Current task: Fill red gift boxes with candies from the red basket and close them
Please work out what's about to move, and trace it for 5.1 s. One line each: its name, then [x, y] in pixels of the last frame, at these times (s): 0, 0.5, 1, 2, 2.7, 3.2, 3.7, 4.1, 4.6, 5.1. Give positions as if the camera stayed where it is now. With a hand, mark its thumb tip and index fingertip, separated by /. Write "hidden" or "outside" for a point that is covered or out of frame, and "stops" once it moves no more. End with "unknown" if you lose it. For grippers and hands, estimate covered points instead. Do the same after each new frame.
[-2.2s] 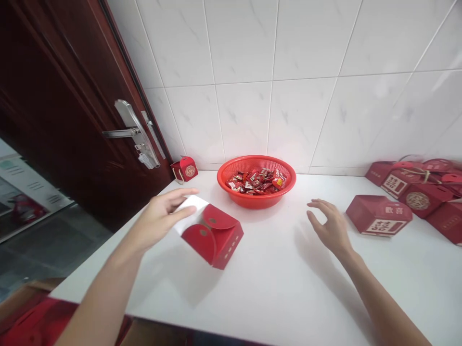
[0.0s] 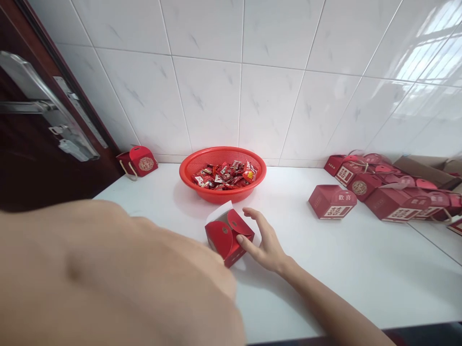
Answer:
red gift box with white lining: [230, 236] [230, 238] [226, 235] [228, 224] [226, 233] [230, 232] [229, 233] [229, 230] [227, 235] [227, 229]
right hand: [238, 238]/[241, 209] [240, 232]/[243, 211] [236, 244]/[228, 229] [237, 239]/[235, 213] [247, 227]/[242, 210] [243, 228]/[239, 222] [245, 236]/[247, 243] [242, 242]/[246, 202] [238, 245]/[239, 212] [239, 237]/[245, 202]

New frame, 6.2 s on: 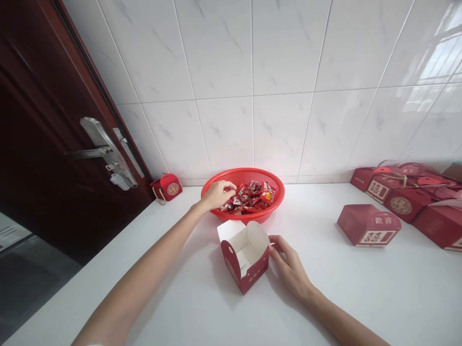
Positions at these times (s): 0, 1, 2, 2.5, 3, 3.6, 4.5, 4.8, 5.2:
red gift box with white lining: [245, 257] [245, 256] [244, 259] [243, 258] [242, 255] [241, 255] [251, 264] stops
red candy packet with white dots: hidden hidden hidden hidden [254, 185] [252, 195] [280, 198] [288, 229] [287, 217]
red candy packet with white label: hidden hidden hidden hidden hidden hidden [288, 201] [303, 231] [298, 237]
left hand: [233, 190]/[237, 191] [255, 187]/[251, 188] [259, 190]/[256, 192] [260, 197]/[256, 198] [258, 186]/[255, 184] [254, 192]/[248, 191] [280, 198]/[277, 199] [296, 230]/[290, 233] [293, 218]/[287, 221]
right hand: [269, 242]/[264, 242] [267, 248]/[262, 245] [268, 251]/[262, 248] [269, 253]/[262, 250] [269, 252]/[261, 251] [269, 253]/[261, 251] [273, 239]/[269, 230] [301, 223]/[285, 224] [295, 225]/[285, 232]

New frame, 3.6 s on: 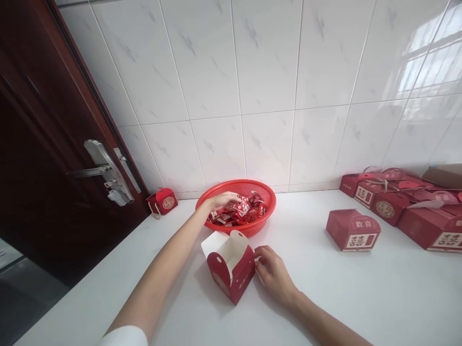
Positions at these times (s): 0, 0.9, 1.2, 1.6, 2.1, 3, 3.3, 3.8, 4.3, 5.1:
red gift box with white lining: [230, 266] [240, 272] stops
red candy packet with white dots: [242, 207] [265, 208] [273, 238] [271, 226] [280, 236] [270, 246] [272, 243] [273, 242] [274, 240] [281, 238]
red candy packet with white label: hidden [272, 211] [287, 239] [283, 245] [278, 248] [281, 251] [283, 249] [283, 247] [285, 246] [280, 253]
left hand: [244, 204]/[238, 203] [264, 208]/[263, 209] [279, 238]/[274, 242] [276, 227]/[272, 230] [277, 237]/[281, 227] [277, 238]/[274, 243] [278, 238]/[272, 240] [278, 237]/[269, 240] [279, 229]/[272, 234] [272, 248]/[269, 249]
right hand: [260, 265]/[251, 263] [260, 249]/[258, 241] [284, 231]/[271, 233] [278, 234]/[271, 241] [277, 234]/[271, 244] [271, 246]/[262, 252] [270, 247]/[265, 249] [270, 245]/[265, 246] [271, 244]/[267, 247] [278, 235]/[271, 243]

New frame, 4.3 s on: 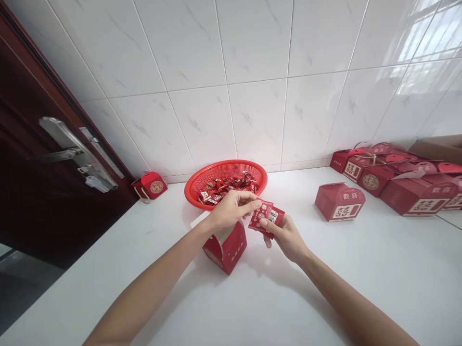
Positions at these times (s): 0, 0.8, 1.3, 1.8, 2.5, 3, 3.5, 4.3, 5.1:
red candy packet with white dots: [263, 215] [270, 213] [268, 216] [266, 220] [266, 224] [267, 223] [266, 224] [266, 224] [273, 220]
red candy packet with white label: [274, 220] [269, 227] [269, 227] [270, 229] hidden hidden hidden hidden hidden
red candy packet with black character: hidden hidden hidden hidden hidden hidden hidden [226, 196] [256, 218]
pink and gold wrapped candy: hidden hidden hidden hidden hidden hidden [226, 186] [230, 185] [263, 201]
left hand: [268, 204]/[261, 210] [261, 223]/[258, 224] [222, 179]/[218, 181] unknown
right hand: [260, 219]/[256, 222] [266, 210]/[260, 218] [263, 210]/[258, 215] [262, 211]/[257, 211] [259, 216]/[254, 215] [257, 221]/[254, 216] unknown

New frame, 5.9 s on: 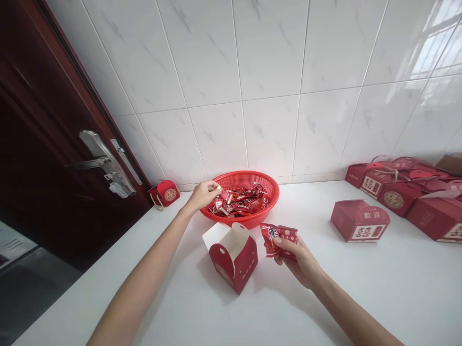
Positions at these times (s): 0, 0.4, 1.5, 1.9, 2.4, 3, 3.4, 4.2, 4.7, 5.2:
red candy packet with white dots: [288, 239] [286, 241] [285, 241] [285, 243] [284, 246] [280, 254] [261, 235] [243, 248] [232, 256] hidden
red candy packet with white label: hidden hidden hidden hidden hidden hidden [279, 259] [278, 264] [229, 230] [233, 257]
red candy packet with black character: [272, 239] [271, 240] [270, 240] [269, 241] [249, 223] hidden hidden hidden hidden hidden
small red wrapped candy: hidden [231, 199] [226, 224] hidden hidden hidden hidden hidden hidden hidden
left hand: [224, 191]/[220, 193] [231, 207]/[235, 201] [227, 228]/[234, 220] [241, 237]/[248, 228] [243, 217]/[246, 218] [261, 242]/[267, 241] [259, 234]/[255, 249] [274, 253]/[270, 265] [226, 215]/[221, 229] [227, 241]/[225, 251]
right hand: [272, 238]/[273, 244] [271, 239]/[271, 244] [272, 240]/[271, 243] [270, 241]/[268, 239] [266, 250]/[262, 238] [284, 230]/[263, 240] [280, 235]/[259, 246] [281, 239]/[258, 233] [275, 240]/[257, 238] [260, 261]/[254, 244]

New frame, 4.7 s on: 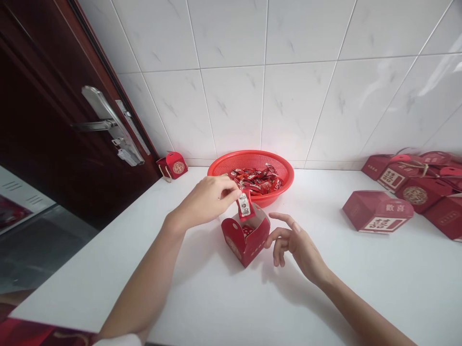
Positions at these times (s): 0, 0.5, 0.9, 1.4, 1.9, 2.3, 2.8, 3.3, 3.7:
red gift box with white lining: [245, 237] [245, 237] [249, 242] [250, 245] [259, 241] [257, 236] stops
red candy packet with white label: [245, 206] [246, 232] [246, 232] [246, 232] [246, 232] [246, 232] hidden hidden hidden
left hand: [242, 191]/[235, 204] [241, 217]/[238, 226] [254, 237]/[249, 251] [231, 260]/[252, 236] [247, 262]/[271, 233] [255, 261]/[281, 220] [256, 251]/[274, 214] [253, 224]/[260, 218] [251, 224]/[248, 212]
right hand: [291, 220]/[269, 217] [272, 238]/[268, 223] [274, 236]/[271, 240] [277, 239]/[275, 243] [285, 227]/[280, 230] [284, 228]/[282, 214] [272, 239]/[264, 231] [277, 234]/[267, 230] [273, 237]/[272, 223]

